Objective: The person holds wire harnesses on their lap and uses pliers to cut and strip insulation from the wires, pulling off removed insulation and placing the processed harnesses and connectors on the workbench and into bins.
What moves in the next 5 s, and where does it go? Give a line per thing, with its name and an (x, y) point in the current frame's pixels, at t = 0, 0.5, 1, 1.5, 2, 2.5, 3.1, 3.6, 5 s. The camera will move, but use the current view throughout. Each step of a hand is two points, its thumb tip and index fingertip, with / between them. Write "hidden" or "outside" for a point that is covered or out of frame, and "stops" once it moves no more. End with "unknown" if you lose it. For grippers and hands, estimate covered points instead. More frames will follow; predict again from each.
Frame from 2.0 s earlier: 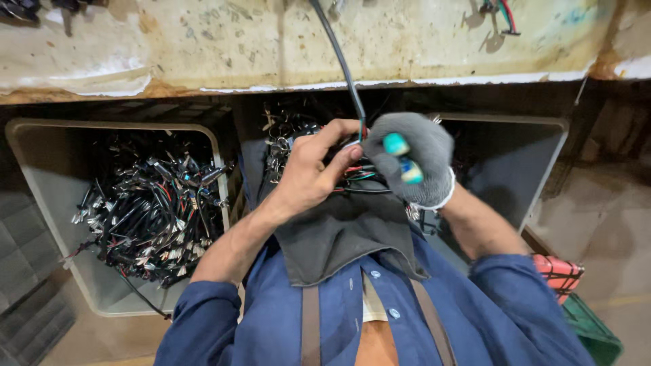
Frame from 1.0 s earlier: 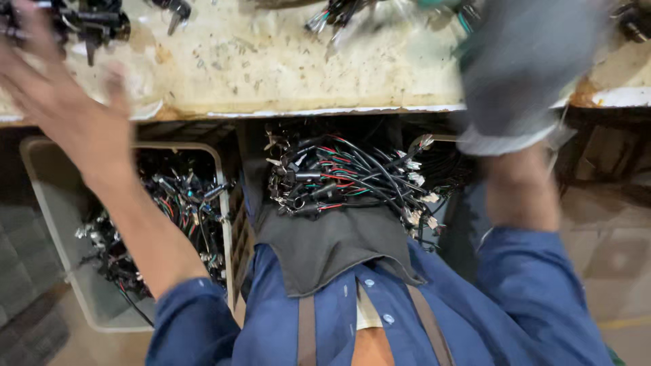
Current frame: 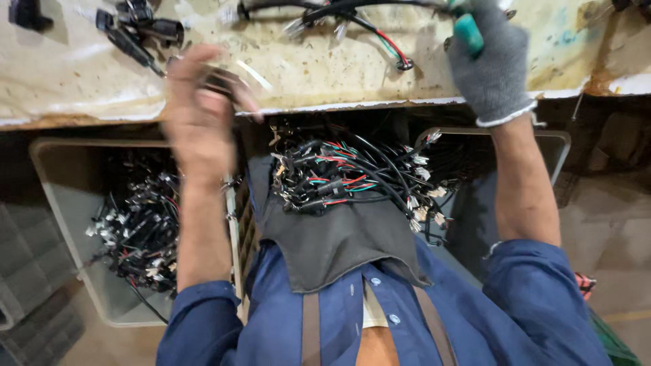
teal-handled pliers: (467, 30) (420, 150) (390, 166) (438, 113) (384, 83) (421, 176) (475, 162) hidden (363, 169)
black wire harness: (371, 2) (378, 159) (312, 132) (303, 144) hidden hidden hidden hidden hidden
black wire harness: (348, 14) (348, 14) (348, 14) (348, 14) (318, 18) (325, 67) (289, 122) (376, 195) hidden
black ignition switch: (216, 83) (333, 158) (332, 162) hidden hidden hidden hidden hidden hidden
black ignition switch: hidden hidden hidden hidden hidden (342, 151) (331, 174) hidden hidden
black ignition switch: hidden hidden hidden hidden hidden (210, 86) (210, 86) (210, 86) (324, 168)
left hand: (214, 93)/(215, 47) (343, 164)/(354, 147) (346, 164)/(349, 150) (360, 190)/(362, 140) unknown
right hand: (449, 33)/(453, 15) (386, 118)/(382, 107) (367, 172)/(370, 156) (391, 115)/(403, 102) (396, 92)/(402, 75) (380, 147)/(384, 140) (382, 143)/(387, 128) unknown

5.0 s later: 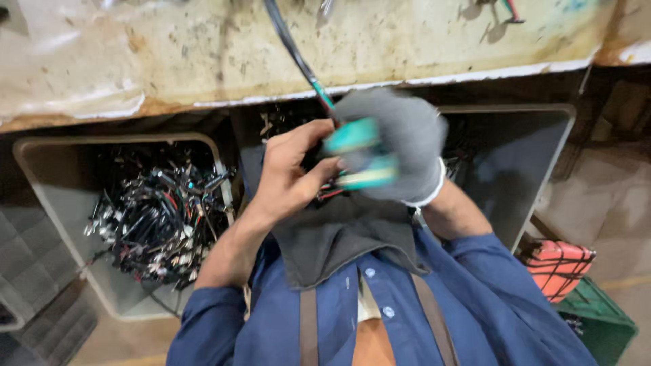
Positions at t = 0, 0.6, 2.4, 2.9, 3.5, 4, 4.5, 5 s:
teal-handled pliers: (358, 155) (462, 128) (399, 63) (365, 181) (451, 71) (352, 22) outside (360, 66)
black wire harness: (290, 46) (263, 99) hidden hidden hidden hidden hidden hidden
black wire harness: hidden hidden outside (326, 44) (310, 48) hidden hidden hidden
black ignition switch: hidden hidden hidden (326, 134) (321, 147) hidden hidden hidden
black ignition switch: hidden hidden hidden hidden hidden hidden outside (252, 97)
right hand: (344, 160)/(340, 142) (367, 134)/(363, 116) (403, 66)/(421, 49) (365, 145)/(367, 141) (343, 85)/(344, 83) unknown

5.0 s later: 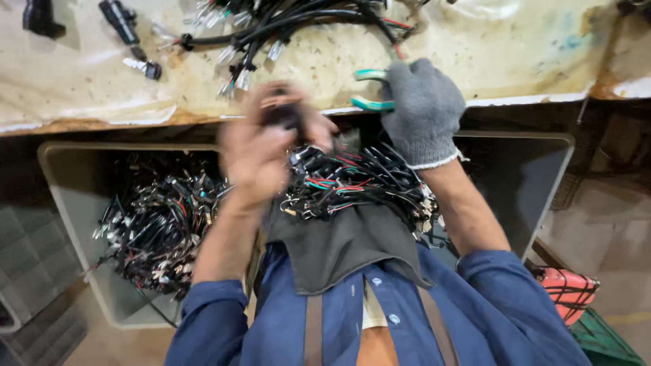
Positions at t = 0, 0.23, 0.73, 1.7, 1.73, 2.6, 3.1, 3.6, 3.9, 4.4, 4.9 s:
teal-handled pliers: (378, 90) (385, 94) (391, 198) (531, 188) (528, 194) (392, 92) (379, 78) (380, 190) (528, 186) (368, 38) (372, 91)
black wire harness: (341, 10) (384, 28) (371, 68) (299, 95) (298, 94) hidden hidden hidden hidden hidden hidden
black wire harness: hidden hidden hidden hidden hidden (320, 49) (317, 47) (273, 107) (270, 141) (388, 203) hidden
black ignition switch: (283, 114) (351, 149) (347, 163) (335, 175) (336, 177) hidden hidden hidden hidden hidden hidden
black ignition switch: hidden hidden hidden hidden hidden hidden (302, 125) (331, 165) (328, 175) (306, 165) hidden
left hand: (286, 136)/(294, 91) (345, 155)/(370, 134) (351, 174)/(357, 138) (352, 186)/(357, 163) (351, 189)/(357, 165) unknown
right hand: (387, 85)/(398, 83) (388, 96)/(400, 89) (372, 159)/(378, 154) (388, 174)/(397, 166) (390, 180)/(400, 172) (404, 90)/(404, 78) (401, 68)/(400, 49) (357, 168)/(370, 166) (380, 166)/(388, 162) (399, 43)/(387, 33) (384, 97)/(388, 81)

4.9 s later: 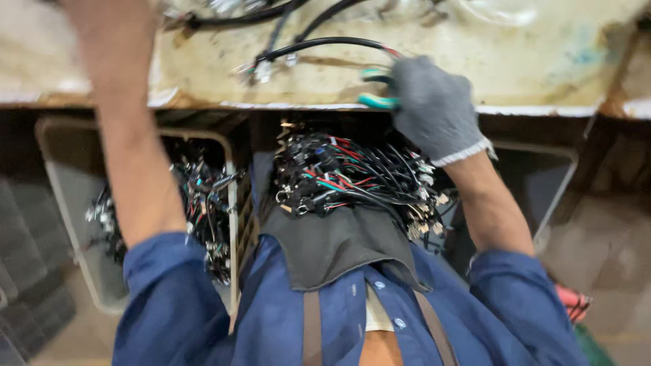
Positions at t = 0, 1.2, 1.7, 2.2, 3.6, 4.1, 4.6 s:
teal-handled pliers: (381, 89) (464, 75) (399, 97) (440, 55) (504, 146) (445, 78) (412, 115)
black wire harness: (331, 41) (314, 114) hidden hidden hidden hidden hidden
black wire harness: hidden (337, 10) (351, 8) (353, 23) (325, 100) hidden hidden
left hand: outside (370, 184)/(369, 139) (292, 73)/(301, 49) outside (373, 192)/(372, 150) (321, 155)/(329, 123) unknown
right hand: (393, 96)/(399, 81) (382, 100)/(390, 87) (404, 76)/(410, 61) (407, 69)/(421, 58) (388, 130)/(388, 126) (442, 57)/(444, 27) (422, 95)/(430, 81)

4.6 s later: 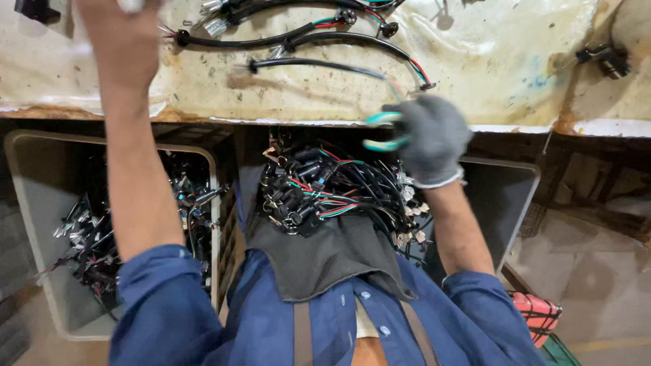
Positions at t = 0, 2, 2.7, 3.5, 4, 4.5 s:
teal-handled pliers: (389, 132) (392, 141) (381, 199) (432, 123) (440, 136) hidden
black wire harness: (351, 38) (329, 52) (297, 88) (292, 158) (362, 203) hidden
black ignition switch: hidden hidden (329, 164) (327, 182) (316, 182) hidden
right hand: (397, 115)/(403, 102) (396, 125)/(396, 106) (363, 160)/(373, 153) (371, 138)/(376, 133) (368, 147)/(366, 138) unknown

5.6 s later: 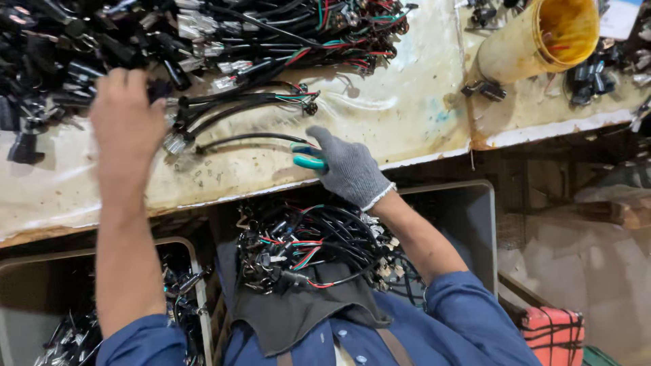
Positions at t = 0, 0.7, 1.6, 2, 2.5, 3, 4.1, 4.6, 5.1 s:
teal-handled pliers: (311, 158) (304, 253) (363, 182) (308, 112) (302, 168) (336, 232) (354, 169) (318, 162) (314, 166)
black wire harness: (252, 135) (221, 175) (244, 222) (331, 247) (320, 248) hidden hidden hidden hidden
black wire harness: hidden hidden hidden (230, 96) (250, 115) (277, 137) (254, 176) (326, 252) (318, 253)
black wire harness: hidden hidden hidden (224, 115) (224, 115) (224, 115) (224, 115) (241, 123) (267, 130)
black ignition switch: (156, 91) (273, 236) (290, 251) hidden hidden hidden hidden hidden hidden
black ignition switch: hidden hidden hidden hidden (163, 53) (290, 220) (291, 245) hidden hidden
left hand: (160, 101)/(143, 81) (289, 231)/(298, 217) (309, 254)/(299, 216) (254, 260)/(257, 227) (169, 81)/(179, 73) (286, 221)/(299, 209) (305, 248)/(303, 220) (263, 292)/(283, 259) unknown
right hand: (314, 165)/(313, 140) (299, 248)/(287, 221) (334, 216)/(336, 213) (321, 106)/(308, 92) (312, 168)/(313, 161) (315, 214)/(312, 209) (334, 193)/(340, 192) (321, 151)/(314, 143) (329, 171)/(329, 160)

